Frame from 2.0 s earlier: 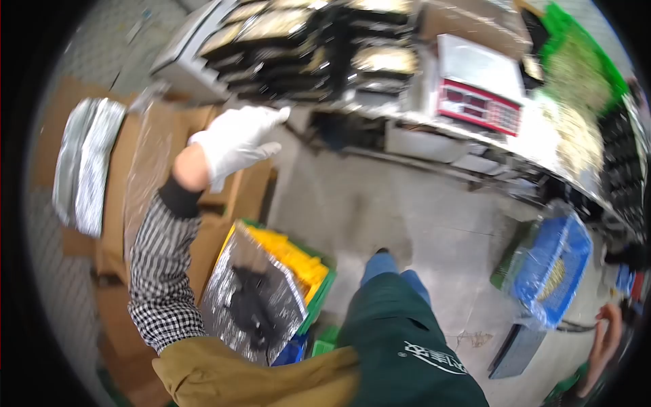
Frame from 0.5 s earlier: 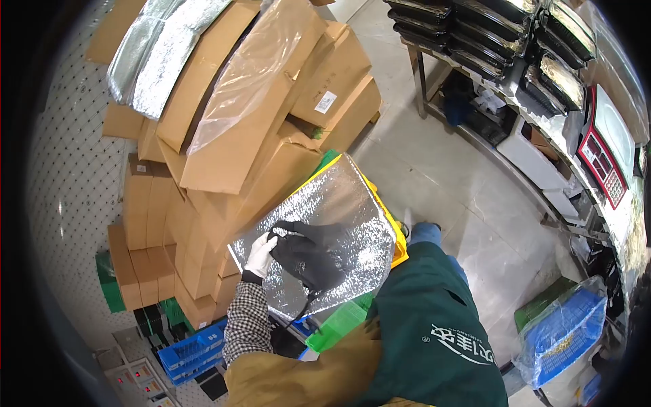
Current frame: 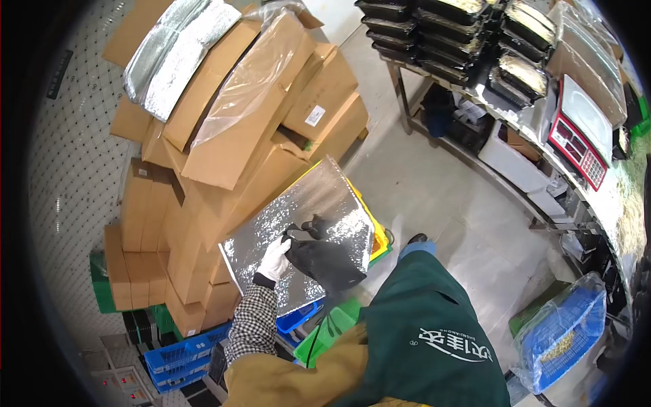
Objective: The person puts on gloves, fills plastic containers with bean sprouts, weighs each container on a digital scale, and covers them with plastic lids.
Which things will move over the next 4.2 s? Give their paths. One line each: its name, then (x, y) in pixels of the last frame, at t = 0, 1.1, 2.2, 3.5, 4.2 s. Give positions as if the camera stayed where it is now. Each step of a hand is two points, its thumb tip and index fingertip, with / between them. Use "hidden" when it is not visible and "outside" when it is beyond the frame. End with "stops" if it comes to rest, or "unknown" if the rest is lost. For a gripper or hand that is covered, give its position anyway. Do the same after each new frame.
black waist bag with strap: (323, 261) (310, 231) hidden (513, 267) (535, 264)
left hand: (288, 241)/(293, 236) (300, 214)/(298, 214) (430, 289)/(426, 279) (527, 263)/(521, 263) (525, 263)/(532, 254)
right hand: (455, 312)/(454, 314) (464, 281)/(461, 284) (507, 354)/(507, 355) (575, 295)/(562, 304) (537, 269)/(530, 259)

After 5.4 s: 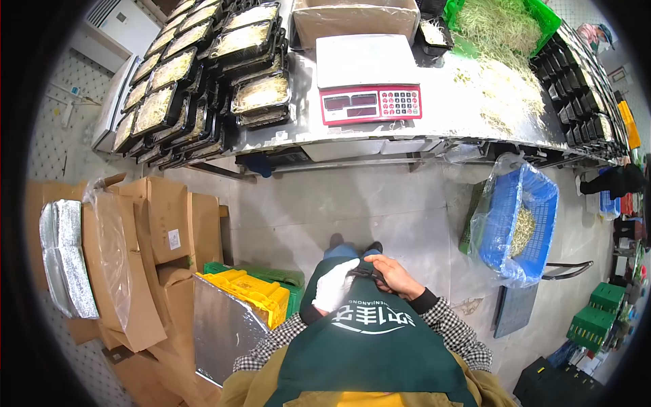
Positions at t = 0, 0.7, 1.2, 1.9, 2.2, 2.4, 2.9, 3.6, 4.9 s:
black waist bag with strap: (363, 272) (369, 280) (356, 286) (360, 283) (357, 283) (355, 284) (361, 286) (349, 298) (340, 306)
left hand: (354, 276)/(355, 263) (360, 288)/(367, 276) (287, 287)/(297, 285) (351, 291)/(355, 284) (348, 286)/(347, 283) (342, 285)/(342, 279) (346, 286)/(350, 283) (332, 286)/(333, 293) (327, 321)/(323, 309)
right hand: (376, 262)/(364, 261) (368, 269)/(360, 273) (362, 292)/(364, 284) (359, 290)/(358, 282) (355, 288)/(356, 284) (357, 292)/(358, 287) (358, 297)/(358, 283) (355, 310)/(354, 296) (358, 300)/(359, 298)

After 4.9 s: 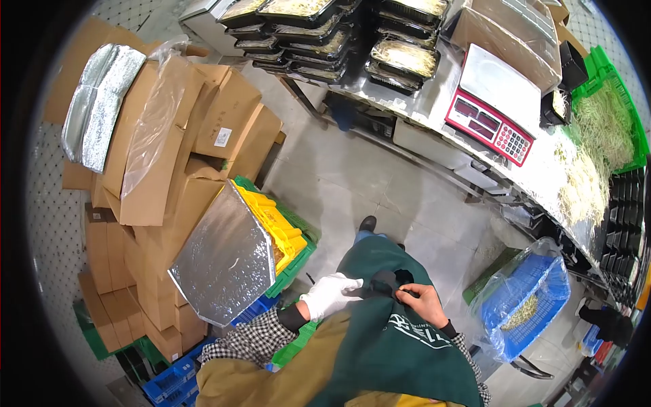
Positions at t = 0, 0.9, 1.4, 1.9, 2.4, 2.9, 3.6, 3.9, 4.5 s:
black waist bag with strap: (379, 290) (365, 293) (372, 299) (401, 304) (430, 339) (439, 344) (445, 305) (481, 254) (504, 222)
left hand: (360, 299)/(360, 284) (326, 314)/(321, 303) (320, 312)/(326, 314) (340, 295)/(347, 289) (415, 323)/(427, 316) (431, 325)/(442, 320) (419, 294)/(421, 290) (455, 244)/(456, 242) (515, 178)/(515, 178)
right hand: (399, 294)/(397, 292) (393, 295)/(393, 293) (399, 297)/(397, 296) (414, 314)/(413, 298) (430, 370)/(439, 360) (430, 372)/(437, 367) (460, 341)/(459, 330) (505, 272)/(500, 258) (532, 245)/(526, 245)

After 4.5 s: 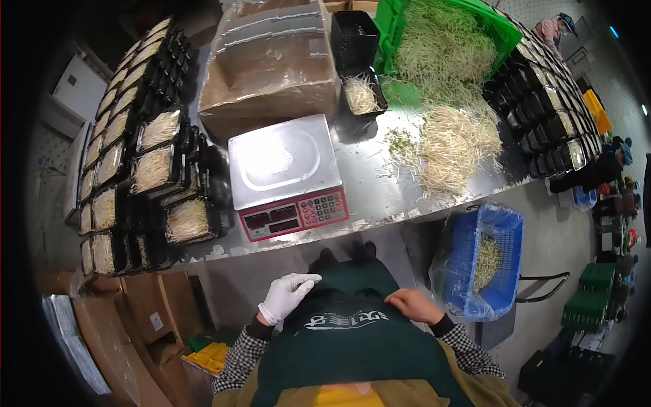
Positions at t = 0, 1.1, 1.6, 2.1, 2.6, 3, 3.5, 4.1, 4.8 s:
white disposable glove: hidden (443, 267) (465, 219) (441, 218) (439, 194) (441, 208) (442, 207) (446, 200) (443, 215)
left hand: (313, 284)/(317, 278) (417, 278)/(415, 275) (460, 222)/(461, 220) (433, 221)/(431, 220) (430, 188)/(435, 180) (433, 204)/(429, 178) (410, 186)/(413, 173) (437, 210)/(437, 195) (433, 233)/(429, 191)
right hand: (393, 299)/(389, 299) (465, 259)/(458, 255) (479, 216)/(473, 213) (455, 205)/(449, 202) (458, 206)/(451, 199) (446, 211)/(444, 194) (467, 197)/(458, 191) (477, 204)/(473, 203) (454, 205)/(449, 198)

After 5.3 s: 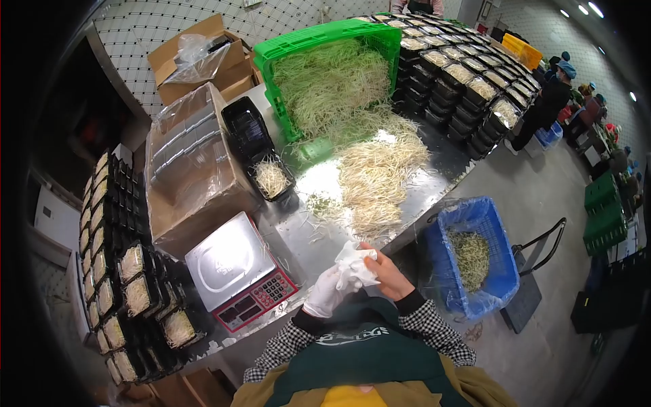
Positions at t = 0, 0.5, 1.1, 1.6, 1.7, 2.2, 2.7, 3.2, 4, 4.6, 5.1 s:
white disposable glove: (355, 267) (360, 266) (377, 259) (369, 264) (378, 264) (381, 248) (387, 232) (376, 248) (362, 251) (366, 268) (354, 265)
left hand: (344, 271)/(356, 263) (352, 283)/(358, 266) (352, 254)/(356, 252) (371, 260)/(368, 262) (375, 265)/(371, 266) (392, 265)/(389, 263) (407, 265)/(403, 262) (345, 222)/(344, 226) (358, 246)/(359, 243) (359, 260)/(358, 257) (354, 266)/(350, 254)
right hand: (363, 259)/(357, 248) (375, 258)/(370, 253) (404, 250)/(402, 246) (370, 278)/(371, 274) (372, 276)/(371, 274) (376, 248)/(369, 235) (377, 238)/(374, 218) (411, 253)/(414, 249) (359, 281)/(366, 262) (396, 256)/(405, 244) (360, 277)/(360, 273)

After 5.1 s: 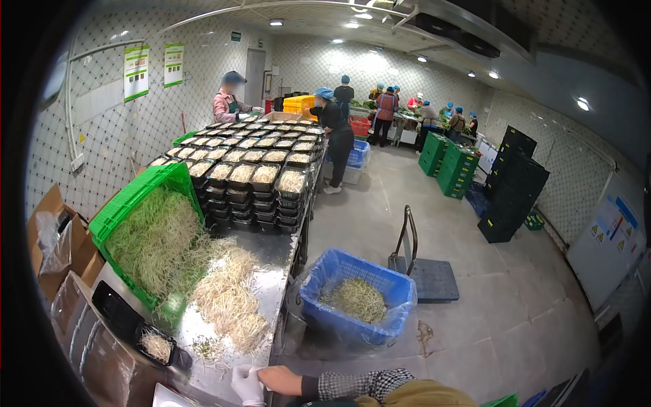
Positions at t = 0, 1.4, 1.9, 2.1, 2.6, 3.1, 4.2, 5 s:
black plastic container with bean sprouts: (156, 346) (156, 346) (156, 346) (156, 346) (156, 346) (157, 344) (212, 367) (218, 367)
white disposable glove: (254, 374) (253, 337) (234, 384) hidden hidden hidden hidden hidden
left hand: (258, 375)/(247, 369) (274, 356)/(271, 356) (267, 390)/(263, 389) (268, 402)/(246, 393) (185, 351)/(168, 347) (156, 358)/(159, 363) (226, 374)/(236, 377) (205, 380)/(204, 381)
right hand: (263, 379)/(261, 376) (245, 317)/(233, 323) (221, 392)/(210, 371) (240, 377)/(228, 355) (247, 327)/(228, 298) (251, 327)/(227, 312) (233, 317)/(207, 305) (227, 310)/(204, 304)

